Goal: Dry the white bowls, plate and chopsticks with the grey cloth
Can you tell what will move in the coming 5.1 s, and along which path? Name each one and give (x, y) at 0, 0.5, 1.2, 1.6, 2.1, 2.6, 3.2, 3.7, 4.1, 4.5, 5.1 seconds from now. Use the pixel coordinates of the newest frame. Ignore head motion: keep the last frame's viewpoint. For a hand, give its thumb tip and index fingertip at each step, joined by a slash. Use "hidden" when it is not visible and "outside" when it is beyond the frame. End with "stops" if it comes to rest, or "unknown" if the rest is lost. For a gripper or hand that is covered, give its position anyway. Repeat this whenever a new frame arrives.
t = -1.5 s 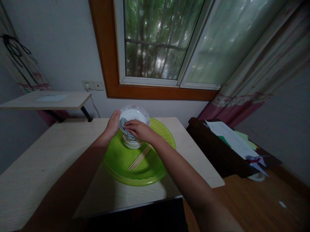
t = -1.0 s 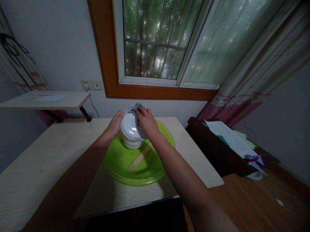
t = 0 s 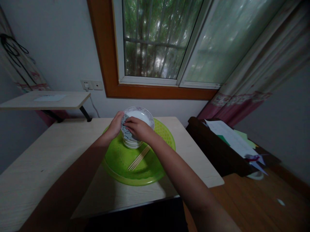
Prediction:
white patterned plate: (138, 121) (135, 125) (136, 119) (136, 127) (131, 118) (137, 128) (133, 120) (135, 126) (134, 122) (136, 119) (132, 120)
grey cloth: (126, 126) (141, 116) (126, 127) (135, 117) (136, 124) (129, 119) (139, 127) (127, 117) (142, 120) (126, 129) (140, 116)
right hand: (127, 128)/(122, 126) (144, 116)/(139, 115) (128, 129)/(124, 128) (138, 116)/(134, 114) (140, 127)/(138, 127) (132, 117)/(128, 117) (143, 129)/(140, 130) (130, 115)/(126, 115) (145, 118)/(143, 120) (129, 129)/(125, 130) (143, 115)/(139, 117)

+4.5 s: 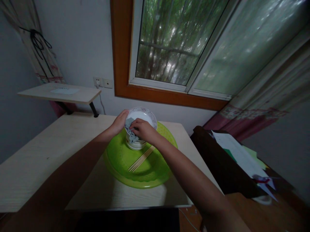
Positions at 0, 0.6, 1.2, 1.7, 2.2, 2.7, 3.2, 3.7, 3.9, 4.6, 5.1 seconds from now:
white patterned plate: (141, 121) (137, 121) (141, 120) (138, 125) (138, 122) (138, 124) (135, 120) (139, 120) (140, 127) (134, 119) (140, 122)
grey cloth: (131, 129) (146, 118) (130, 131) (143, 118) (140, 130) (134, 119) (141, 127) (129, 130) (133, 125) (139, 130) (130, 125)
left hand: (128, 111)/(130, 114) (126, 110)/(129, 112) (126, 111)/(129, 113) (129, 112)/(132, 114) (126, 111)/(128, 113) (128, 112)/(129, 114) (123, 110)/(125, 112) (126, 112)/(128, 114) (129, 114)/(131, 116) (121, 110)/(124, 112) (127, 113)/(128, 114)
right hand: (133, 130)/(129, 130) (149, 118)/(145, 119) (131, 129)/(126, 129) (145, 116)/(141, 115) (143, 131)/(139, 131) (136, 121)/(130, 118) (143, 128)/(140, 125) (129, 128)/(124, 125) (134, 122)/(130, 119) (140, 129)/(139, 127) (132, 126)/(128, 122)

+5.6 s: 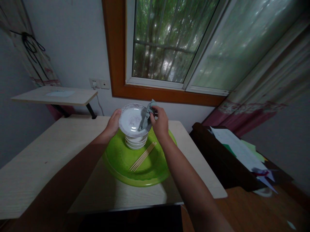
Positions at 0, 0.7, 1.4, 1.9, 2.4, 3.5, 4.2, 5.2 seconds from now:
grey cloth: (147, 115) (142, 118) (126, 122) (132, 125) (126, 121) (135, 125) (143, 117) (136, 124)
left hand: (121, 111)/(124, 111) (122, 111)/(125, 110) (118, 110)/(123, 109) (114, 109)/(119, 109) (122, 112)/(126, 112) (115, 109)/(119, 110) (121, 110)/(123, 112) (124, 112)/(127, 113)
right hand: (152, 114)/(151, 107) (144, 118)/(142, 116) (124, 140)/(121, 128) (131, 132)/(135, 132) (126, 131)/(122, 123) (137, 130)/(138, 129) (146, 121)/(143, 116) (126, 139)/(123, 135)

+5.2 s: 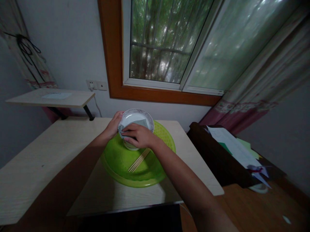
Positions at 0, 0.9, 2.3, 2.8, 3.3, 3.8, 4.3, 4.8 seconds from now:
white patterned plate: (137, 123) (132, 122) (133, 118) (136, 119) (137, 114) (134, 119) (133, 123) (132, 127)
grey cloth: (134, 125) (142, 119) (149, 125) (149, 134) (149, 128) (142, 114) (137, 123) (157, 125)
left hand: (122, 113)/(125, 114) (119, 112)/(122, 114) (117, 111)/(119, 112) (119, 111)/(122, 112) (116, 109)/(119, 109) (122, 114)/(129, 114) (126, 125)/(126, 116) (120, 130)/(122, 122)
right hand: (125, 140)/(121, 136) (141, 120)/(140, 118) (150, 114)/(147, 120) (143, 122)/(143, 120) (147, 115)/(147, 113) (149, 123)/(143, 116) (142, 135)/(136, 125) (155, 120)/(161, 115)

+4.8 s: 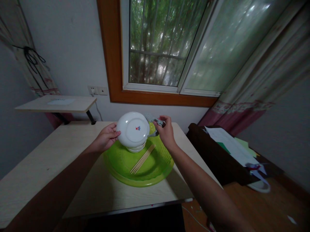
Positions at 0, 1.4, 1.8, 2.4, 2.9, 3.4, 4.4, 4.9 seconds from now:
grey cloth: (156, 126) (144, 133) (140, 122) (135, 110) (119, 119) (143, 129) (145, 126) (121, 117)
right hand: (155, 122)/(159, 117) (144, 126)/(141, 118) (142, 123)/(138, 115) (139, 120)/(134, 110) (125, 133)/(118, 125) (143, 121)/(141, 114) (145, 120)/(143, 115) (126, 131)/(120, 123)

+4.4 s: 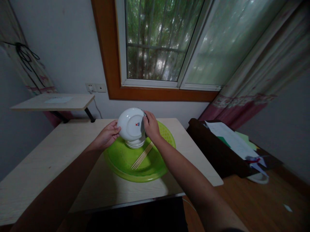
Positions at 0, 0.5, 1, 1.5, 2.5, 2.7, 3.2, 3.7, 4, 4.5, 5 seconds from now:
grey cloth: (144, 122) (120, 114) (144, 125) (127, 109) (149, 123) (147, 121) (141, 111) (133, 112) (142, 117) (135, 115) (139, 113)
left hand: (122, 128)/(123, 122) (123, 129)/(123, 121) (122, 128)/(124, 122) (122, 128)/(124, 122) (126, 128)/(126, 121) (130, 128)/(126, 121) stops
right hand: (145, 117)/(142, 111) (126, 128)/(119, 120) (144, 116)/(140, 111) (129, 122)/(124, 113) (144, 119)/(143, 112) (142, 118)/(139, 111) (140, 120)/(137, 112) (135, 123)/(133, 113) (142, 119)/(142, 110) (132, 125)/(131, 112) (134, 124)/(135, 111)

